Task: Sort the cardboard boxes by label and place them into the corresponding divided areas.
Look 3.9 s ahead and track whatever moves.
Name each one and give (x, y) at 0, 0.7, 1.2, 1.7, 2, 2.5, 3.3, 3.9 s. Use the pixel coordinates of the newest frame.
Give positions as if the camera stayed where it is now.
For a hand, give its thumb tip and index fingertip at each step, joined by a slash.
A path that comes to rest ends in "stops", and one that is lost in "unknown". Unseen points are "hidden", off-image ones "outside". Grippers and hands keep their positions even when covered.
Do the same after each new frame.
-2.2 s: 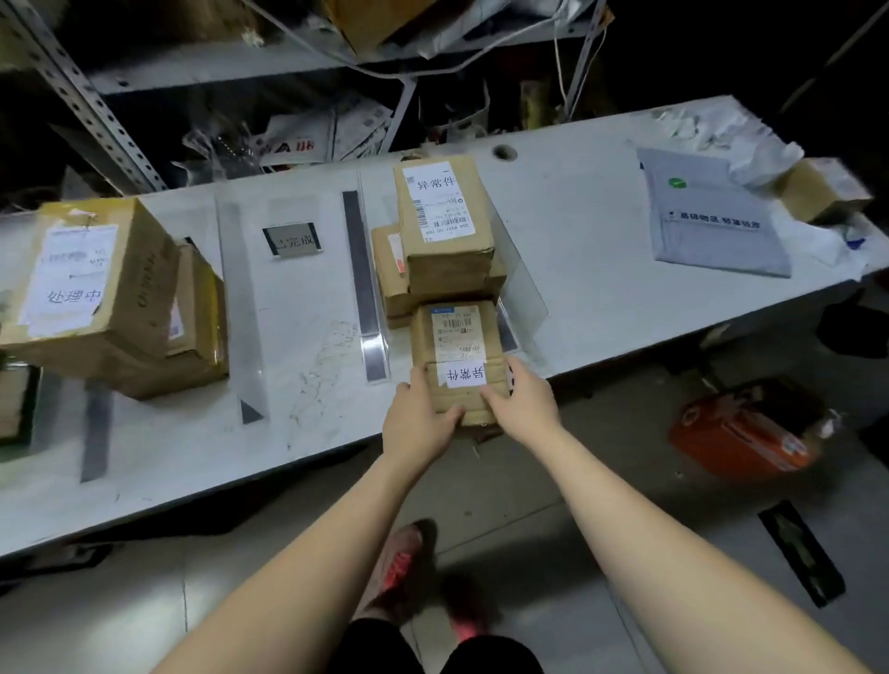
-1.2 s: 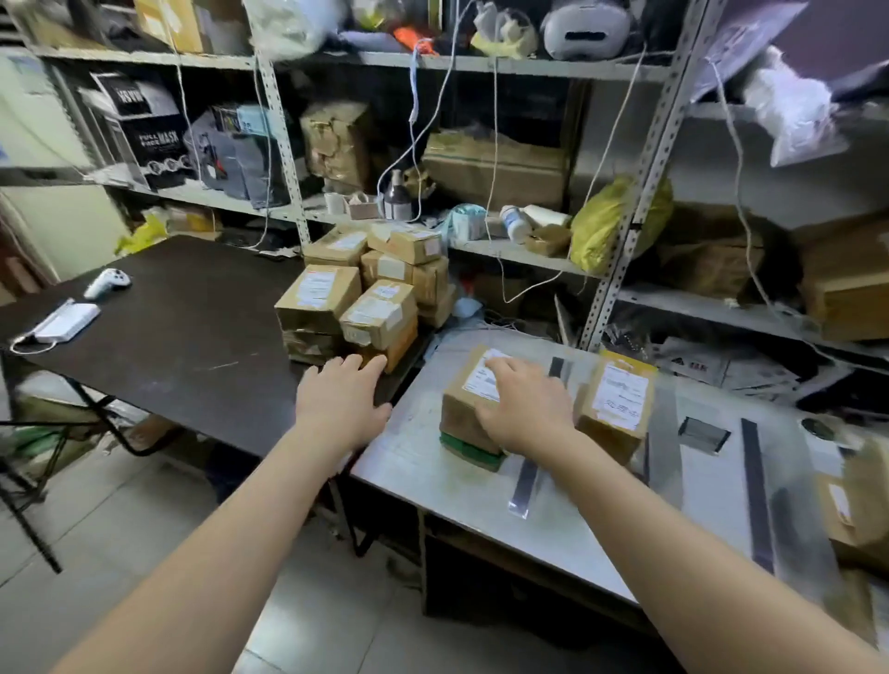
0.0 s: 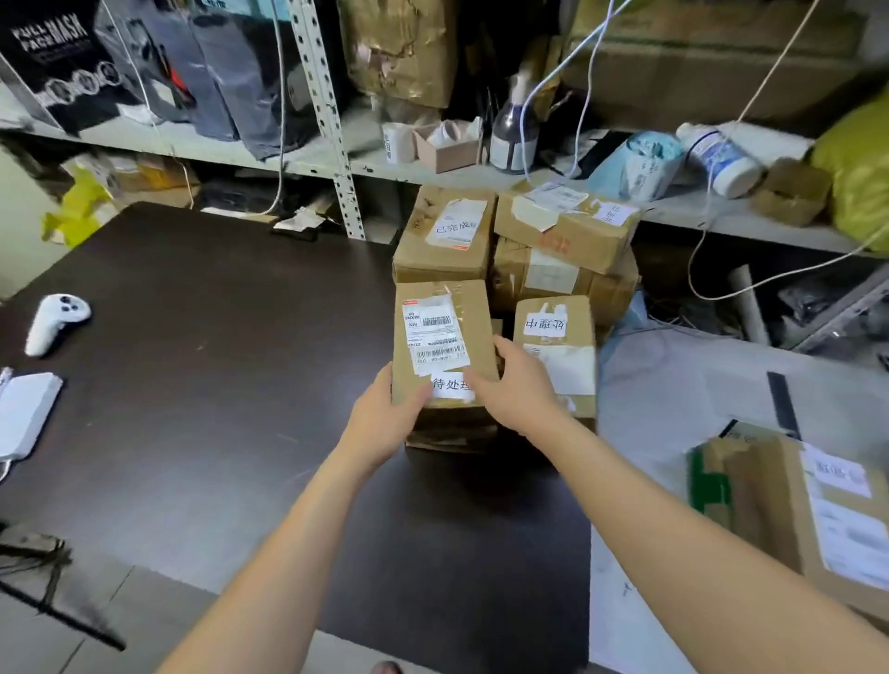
large 待处理 box with red-marked shipping label: (443, 345) (596, 353) outside (873, 507) stops
narrow 处理中 box with white tape: (557, 354) (557, 354) (557, 354) (557, 354) (557, 354) (564, 369) (619, 385) outside
left hand: (429, 379)/(415, 361) (572, 393)/(556, 371) outside/(876, 512) (830, 531)/(762, 479) (630, 418)/(588, 387) (563, 387)/(540, 370) (662, 445)/(640, 396) outside
right hand: (466, 372)/(477, 345) (630, 406)/(657, 360) outside outside (710, 432)/(721, 380) (579, 382)/(594, 359) (667, 432)/(673, 402) outside

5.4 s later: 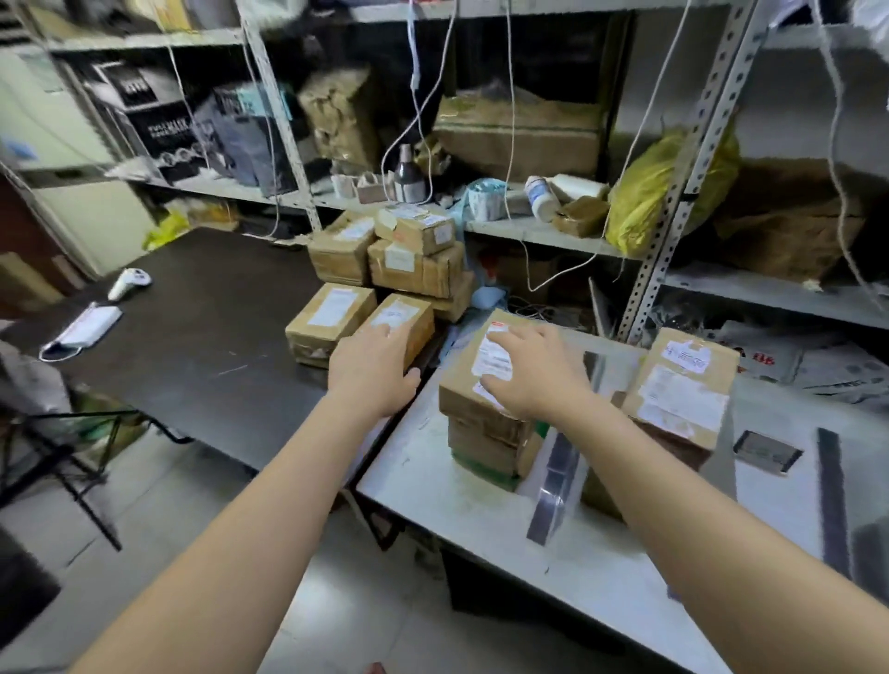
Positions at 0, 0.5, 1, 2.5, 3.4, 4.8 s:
wide 待处理 box with white label: (331, 322) (331, 322) (333, 320) (337, 400) (449, 518) hidden
left hand: (420, 364)/(406, 328) (269, 345)/(267, 323) (292, 324)/(283, 312) (290, 390)/(303, 369) (414, 525)/(414, 498) (367, 315)/(362, 310)
right hand: (479, 374)/(487, 333) (324, 338)/(342, 309) (325, 322)/(343, 306) (309, 400)/(348, 394) (440, 539)/(479, 521) (379, 326)/(401, 313)

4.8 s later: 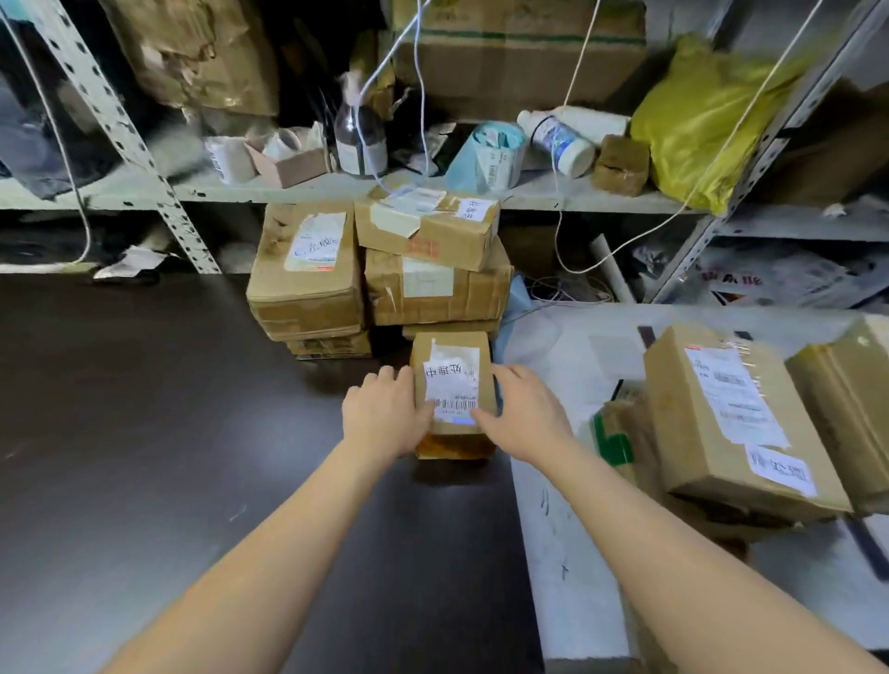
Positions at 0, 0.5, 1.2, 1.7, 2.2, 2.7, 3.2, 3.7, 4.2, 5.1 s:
small 处理中 box with orange tape: (453, 391) (455, 389) (776, 456) outside outside (870, 585) (864, 600) stops
worn 已完成 box with torn top: (307, 268) (307, 268) (307, 268) (307, 268) (307, 268) (307, 268) (307, 268) (307, 268) (307, 268) (273, 286)
left hand: (432, 394)/(405, 382) (457, 410)/(428, 384) outside/(741, 464) outside outside/(874, 591) outside/(849, 582) outside (430, 600)/(370, 537) (242, 404)/(208, 369) (257, 317)/(237, 297)
right hand: (474, 410)/(486, 372) (463, 407)/(478, 389) outside/(875, 487) outside outside outside outside (610, 544)/(598, 447) (360, 357)/(378, 300) (273, 306)/(307, 287)

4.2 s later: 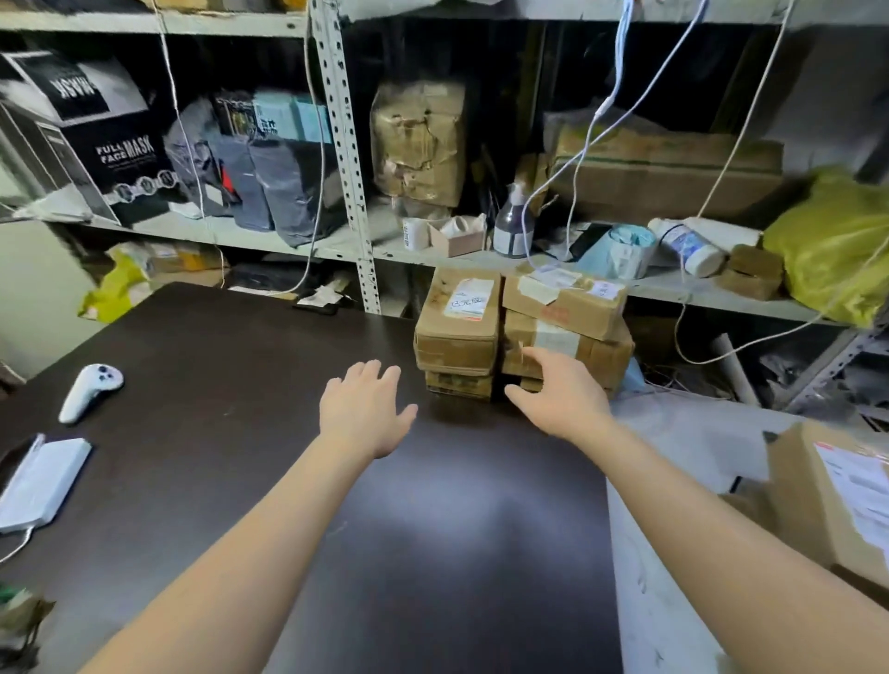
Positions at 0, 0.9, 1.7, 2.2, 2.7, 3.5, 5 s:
worn 已完成 box with torn top: (460, 318) (438, 324) (877, 652) outside outside outside outside
left hand: (415, 399)/(394, 371) (426, 344)/(413, 327) outside/(824, 620) unknown
right hand: (507, 383)/(524, 344) (441, 337)/(464, 329) outside unknown

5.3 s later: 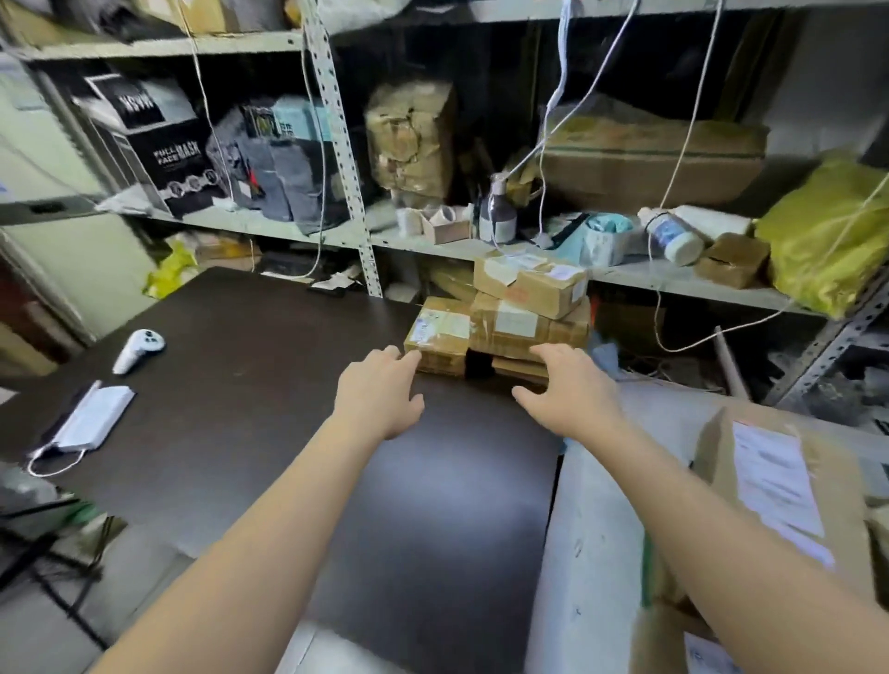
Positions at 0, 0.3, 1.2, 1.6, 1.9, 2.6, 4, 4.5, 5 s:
flat 已完成 box with glossy tape: (440, 336) (440, 336) (418, 333) (406, 383) (496, 475) outside outside stops
left hand: (422, 392)/(416, 353) (396, 369)/(389, 348) (403, 342)/(400, 331) (388, 394)/(388, 382) (467, 508)/(465, 490) outside outside outside (487, 486)/(471, 420)
right hand: (514, 382)/(531, 341) (454, 368)/(471, 345) (415, 359)/(430, 353) (407, 411)/(428, 407) (512, 540)/(530, 527) unknown

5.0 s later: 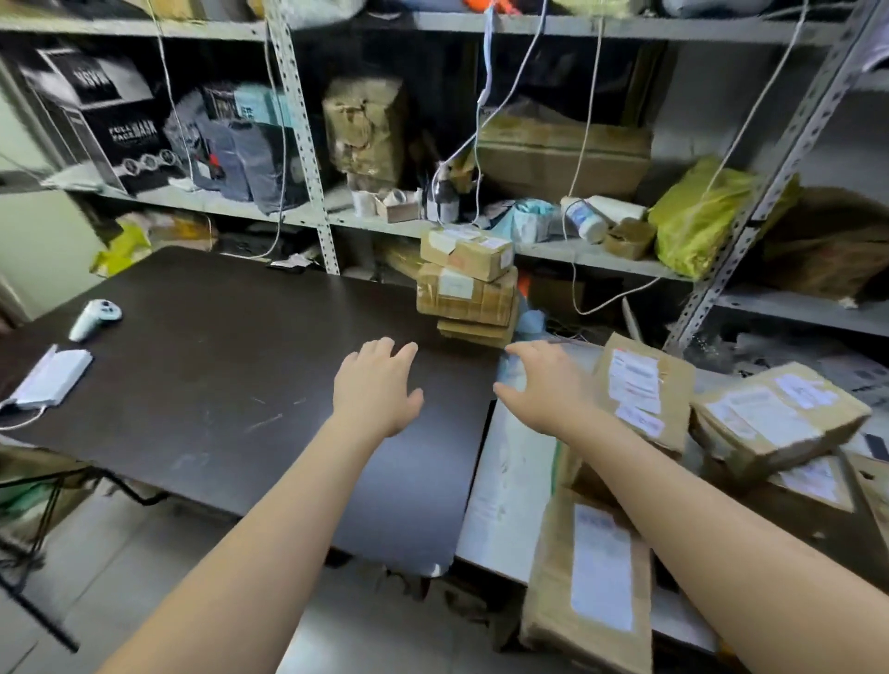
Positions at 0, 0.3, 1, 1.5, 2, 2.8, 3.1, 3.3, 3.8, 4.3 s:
long 异常件 box with red print: (467, 252) (467, 252) (457, 242) (478, 252) (691, 344) outside outside outside outside outside
left hand: (422, 383)/(411, 338) (388, 338)/(381, 306) (439, 230)/(428, 239) (457, 245)/(445, 243) (651, 328)/(614, 316) outside outside outside outside outside
right hand: (496, 379)/(508, 344) (468, 320)/(483, 298) (465, 256)/(483, 248) (492, 274)/(512, 265) (732, 393)/(769, 376) outside outside outside outside outside

